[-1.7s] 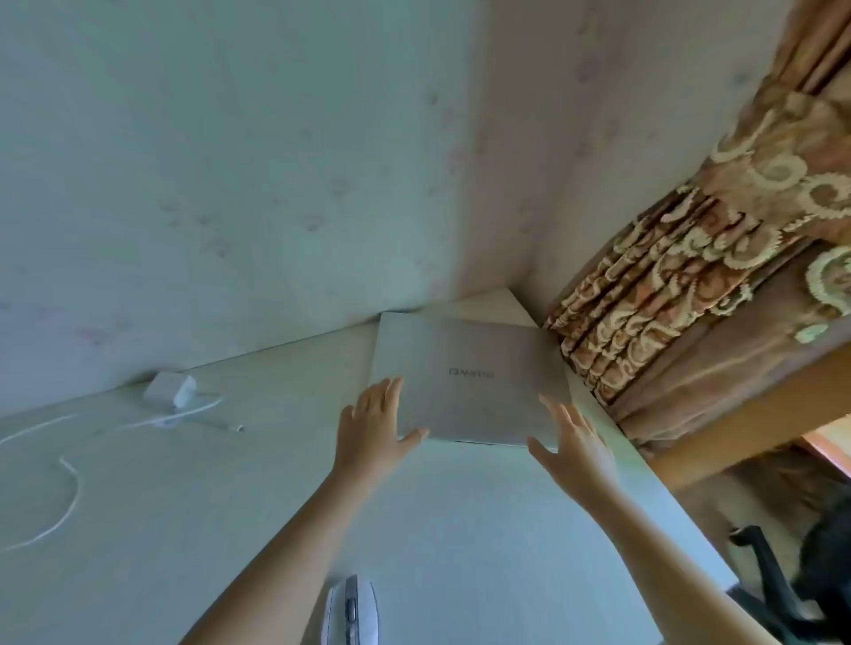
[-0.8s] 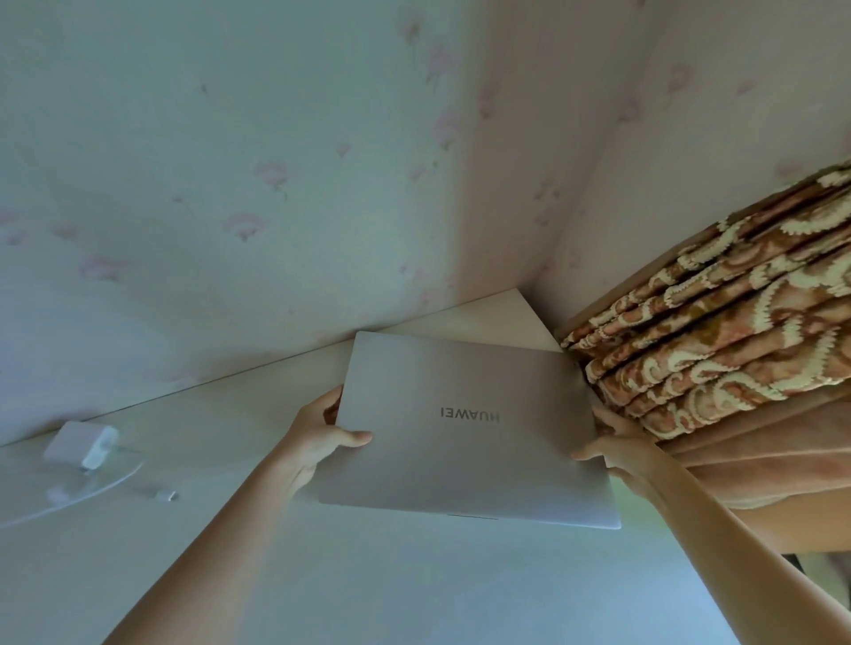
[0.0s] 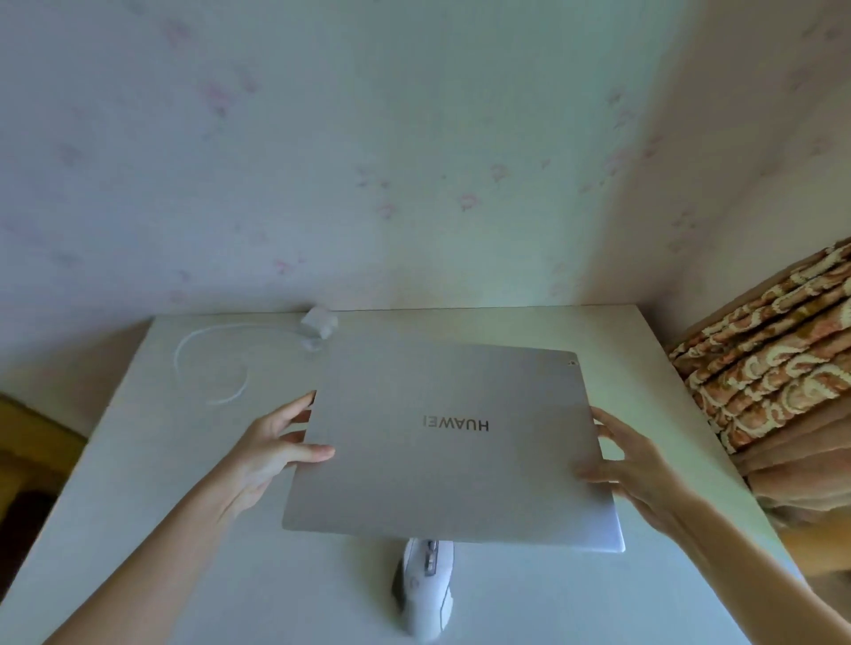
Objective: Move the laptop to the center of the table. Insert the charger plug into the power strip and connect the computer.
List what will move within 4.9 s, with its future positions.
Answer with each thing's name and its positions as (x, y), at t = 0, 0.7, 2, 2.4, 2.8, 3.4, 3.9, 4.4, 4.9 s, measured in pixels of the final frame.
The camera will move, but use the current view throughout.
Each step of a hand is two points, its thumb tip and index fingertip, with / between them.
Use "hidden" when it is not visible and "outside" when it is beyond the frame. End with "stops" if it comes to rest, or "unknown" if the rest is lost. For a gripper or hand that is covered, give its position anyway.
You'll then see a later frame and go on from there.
silver Huawei laptop: (453, 436) (229, 565) (253, 554) (277, 536) stops
white charger with cable: (319, 323) (319, 323) (319, 323) (319, 323) (319, 323) (324, 329) (270, 335) (44, 411) hidden
left hand: (334, 467)/(327, 401) outside/(14, 582) outside/(24, 560) (10, 593)/(24, 508) (142, 439)/(151, 391) (305, 341)/(326, 315) (256, 330)/(272, 312) (52, 439)/outside (3, 515)/(83, 529)
right hand: (576, 483)/(572, 413) (328, 619)/(334, 524) (278, 622)/(322, 540) (229, 583)/(262, 513) (245, 462)/(256, 428) (303, 338)/(305, 318) (296, 331)/(300, 299) (7, 452)/(18, 392) unknown

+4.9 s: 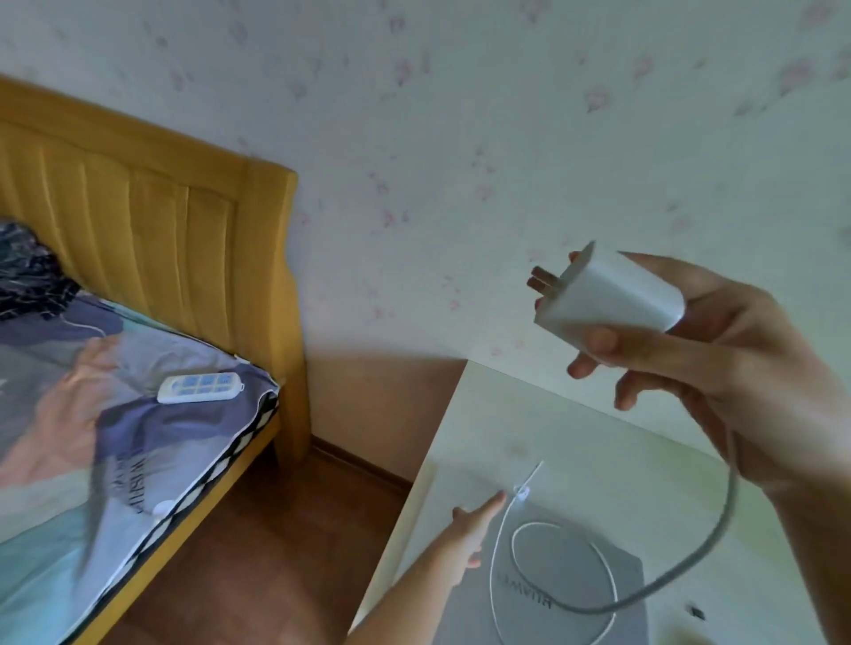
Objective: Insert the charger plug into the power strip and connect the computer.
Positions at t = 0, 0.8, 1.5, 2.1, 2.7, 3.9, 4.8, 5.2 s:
white charger with cable: (608, 302) (169, 305) (236, 366) (223, 370) (226, 375) (231, 413) (300, 391) (333, 403)
left hand: (512, 482)/(481, 509) (173, 312)/(211, 312) (214, 386)/(212, 362) (211, 403)/(218, 380) (211, 402)/(216, 380) (225, 382)/(250, 370) (370, 410)/(368, 414) (394, 448)/(414, 434)
right hand: (607, 362)/(571, 285) (168, 318)/(171, 300) (230, 369)/(239, 363) (223, 368)/(232, 363) (218, 377)/(233, 375) (246, 410)/(251, 379) (397, 432)/(401, 417) (444, 436)/(443, 432)

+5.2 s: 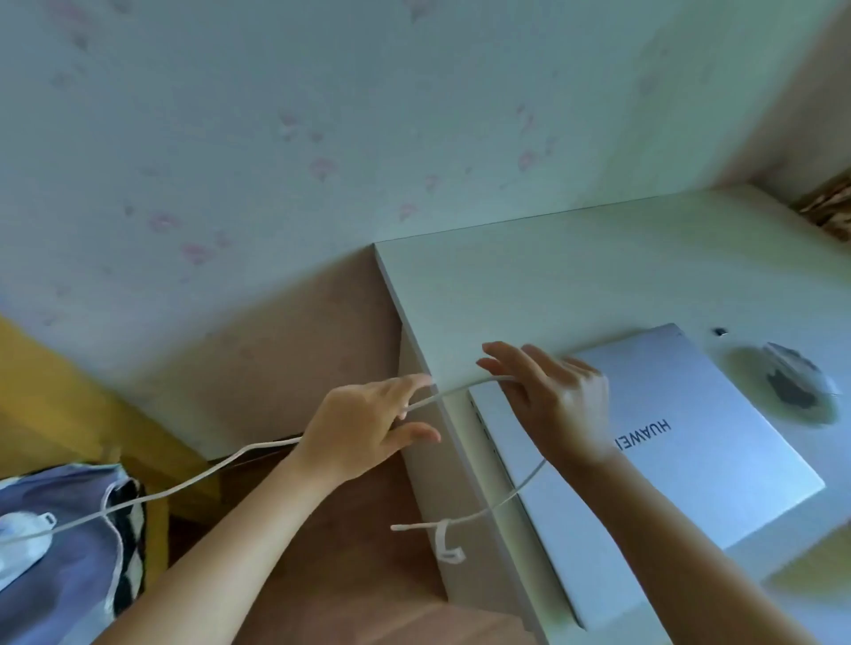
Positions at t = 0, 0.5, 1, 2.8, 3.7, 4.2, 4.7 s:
white charger with cable: (286, 443) (308, 359) (299, 404) (288, 431) (278, 468) (273, 483) (273, 482)
left hand: (438, 423)/(429, 380) (393, 355)/(405, 360) (511, 344)/(519, 371) (501, 383)/(510, 366) (444, 420)/(462, 409) (460, 422)/(465, 401) (435, 410)/(458, 402)
right hand: (494, 354)/(491, 349) (622, 327)/(621, 351) (456, 434)/(458, 436) (461, 441)/(443, 437) (490, 413)/(479, 378) stops

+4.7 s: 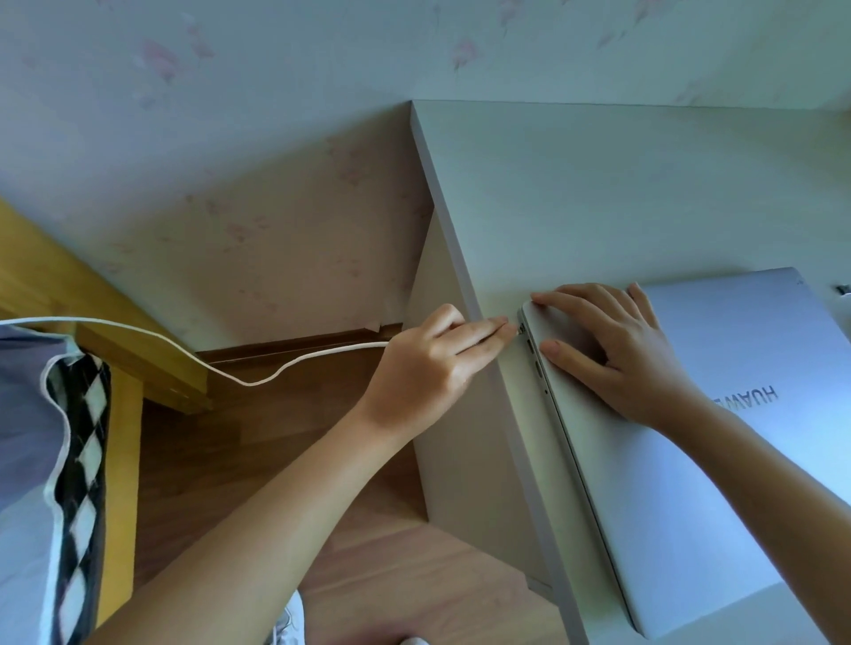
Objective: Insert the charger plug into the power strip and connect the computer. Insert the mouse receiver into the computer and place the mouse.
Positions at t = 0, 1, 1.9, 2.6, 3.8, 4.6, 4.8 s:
silver Huawei laptop: (729, 412) (729, 412) (729, 412) (729, 412) (729, 412) (783, 378) (829, 356)
white charger with cable: (253, 384) (261, 375) (265, 359) (278, 345) stops
small USB mouse receiver: (842, 289) (842, 289) (842, 289) (842, 289) outside outside outside
left hand: (471, 327)/(505, 320) (482, 322)/(516, 316) (538, 335)/(531, 281) (789, 386)/(753, 330) (834, 308)/(808, 279) outside/(838, 262) outside
right hand: (549, 336)/(536, 295) (532, 281)/(520, 303) (537, 267)/(530, 283) (830, 397)/(843, 350) outside outside outside

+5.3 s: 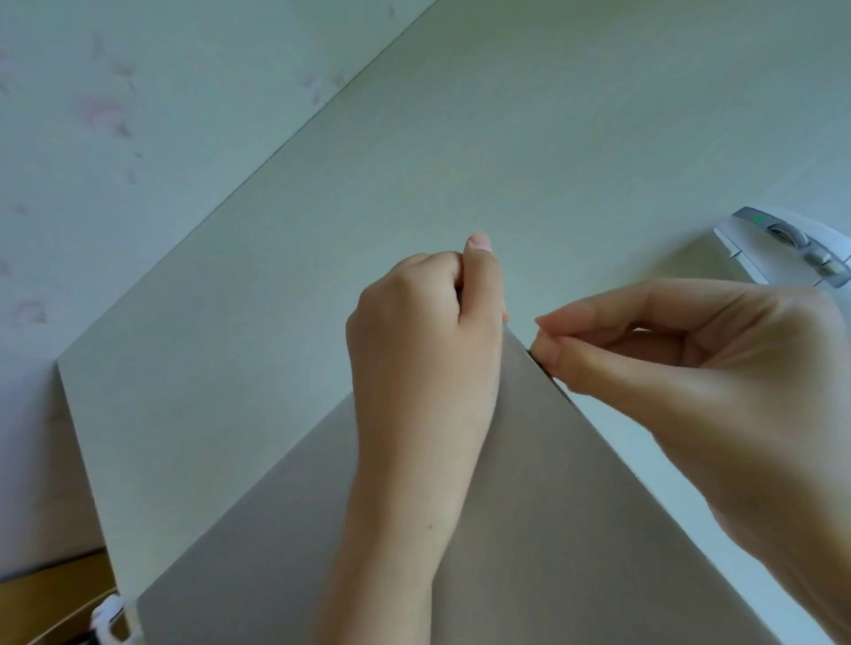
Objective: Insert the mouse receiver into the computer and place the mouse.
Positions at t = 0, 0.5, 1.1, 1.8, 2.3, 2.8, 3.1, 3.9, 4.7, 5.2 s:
silver Huawei laptop: (465, 552) (424, 569) (398, 622) stops
white and grey wireless mouse: (791, 255) (791, 255) (791, 255) (791, 255) (791, 255) (791, 255) (791, 255) (764, 279) (714, 332) (798, 374)
left hand: (473, 231)/(484, 322) (503, 311)/(503, 320) (509, 428)/(474, 353) outside/(363, 622) outside outside outside (696, 561)/(592, 433) outside/(568, 264) outside/(634, 179)
right hand: (519, 372)/(550, 317) (529, 459)/(519, 378) (509, 495)/(505, 398) outside/(463, 562) outside outside outside (759, 342)/(740, 251) (752, 317)/(686, 313) (840, 311)/(686, 317)

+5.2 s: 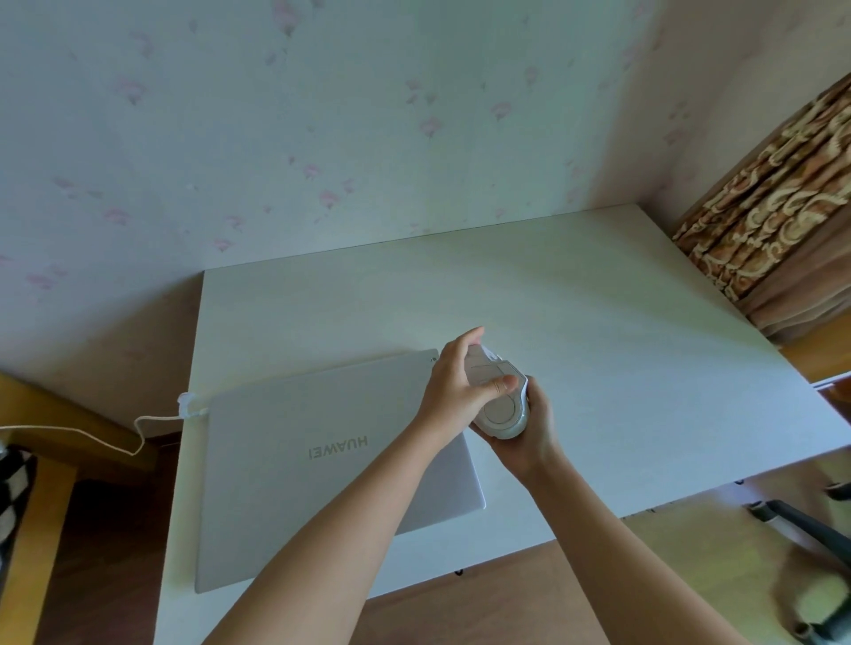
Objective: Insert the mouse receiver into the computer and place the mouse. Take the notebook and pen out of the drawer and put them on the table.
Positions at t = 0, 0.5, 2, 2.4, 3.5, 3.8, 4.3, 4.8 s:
white and grey wireless mouse: (499, 395) (509, 408) (499, 445) (499, 445) hidden hidden hidden hidden
left hand: (516, 379)/(484, 329) (510, 374)/(481, 338) (474, 411)/(479, 364) (503, 506)/(532, 443) unknown
right hand: (508, 379)/(478, 364) (522, 383)/(500, 371) (523, 414)/(540, 376) (636, 625)/(685, 553) unknown

